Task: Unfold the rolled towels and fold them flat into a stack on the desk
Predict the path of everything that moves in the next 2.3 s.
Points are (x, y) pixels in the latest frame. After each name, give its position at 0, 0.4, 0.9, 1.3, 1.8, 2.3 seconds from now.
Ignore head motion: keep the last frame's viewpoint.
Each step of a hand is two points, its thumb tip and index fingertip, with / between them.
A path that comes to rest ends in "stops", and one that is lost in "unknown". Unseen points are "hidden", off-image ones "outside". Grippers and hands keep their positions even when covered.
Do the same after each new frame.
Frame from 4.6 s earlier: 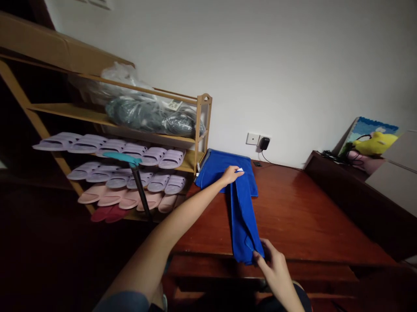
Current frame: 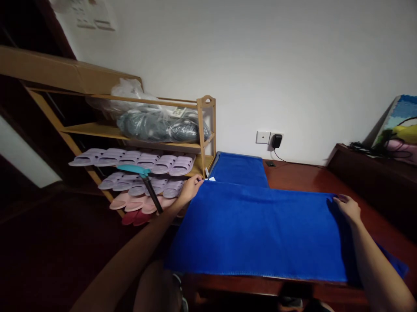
blue towel with white tag: (264, 232) (273, 232) (277, 236) (277, 236) (277, 236) (281, 237)
left hand: (204, 180)/(203, 182) (206, 237)/(211, 211) (204, 246)/(212, 220) (206, 237)/(214, 214) (272, 188)/(271, 188) (278, 184)/(276, 182)
right hand: (334, 196)/(339, 196) (349, 224)/(350, 215) (366, 242)/(362, 228) (387, 248)/(387, 230) (286, 298)/(292, 270) (298, 294)/(298, 280)

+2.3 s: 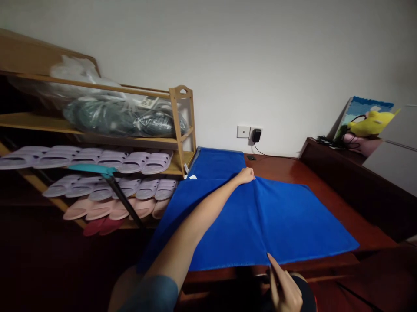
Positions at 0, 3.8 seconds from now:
blue towel with white tag: (258, 223) (246, 240)
left hand: (257, 176)/(255, 174) (149, 164)/(155, 165)
right hand: (273, 270)/(272, 257) (362, 188)/(354, 184)

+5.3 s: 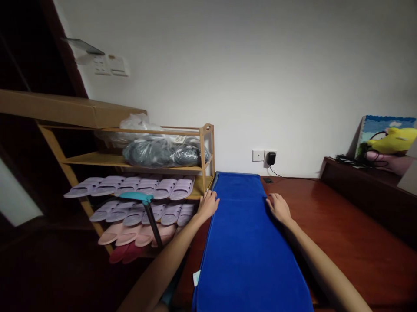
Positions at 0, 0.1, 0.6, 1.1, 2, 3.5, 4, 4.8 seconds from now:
blue towel with white tag: (249, 256) (250, 255) (250, 255) (250, 255) (252, 272) (275, 285) (267, 276) (257, 265)
right hand: (267, 199)/(268, 195) (259, 203)/(260, 194) (254, 212)/(255, 200) (254, 212)/(255, 201) (265, 244)/(262, 223) unknown

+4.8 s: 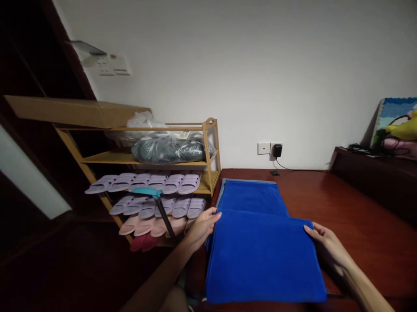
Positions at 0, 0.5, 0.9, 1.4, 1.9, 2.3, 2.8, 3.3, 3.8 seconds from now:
blue towel with white tag: (264, 256) (263, 262) (266, 266) (272, 272) (276, 265) (263, 210) (262, 199) (268, 211) (259, 222)
right hand: (304, 228)/(299, 228) (301, 233)/(296, 232) (306, 240)/(300, 237) (334, 259)/(335, 270) (378, 221)/(374, 215) (341, 157)/(337, 161) (350, 149)/(343, 150) (373, 143)/(365, 143) (306, 164)/(305, 169)

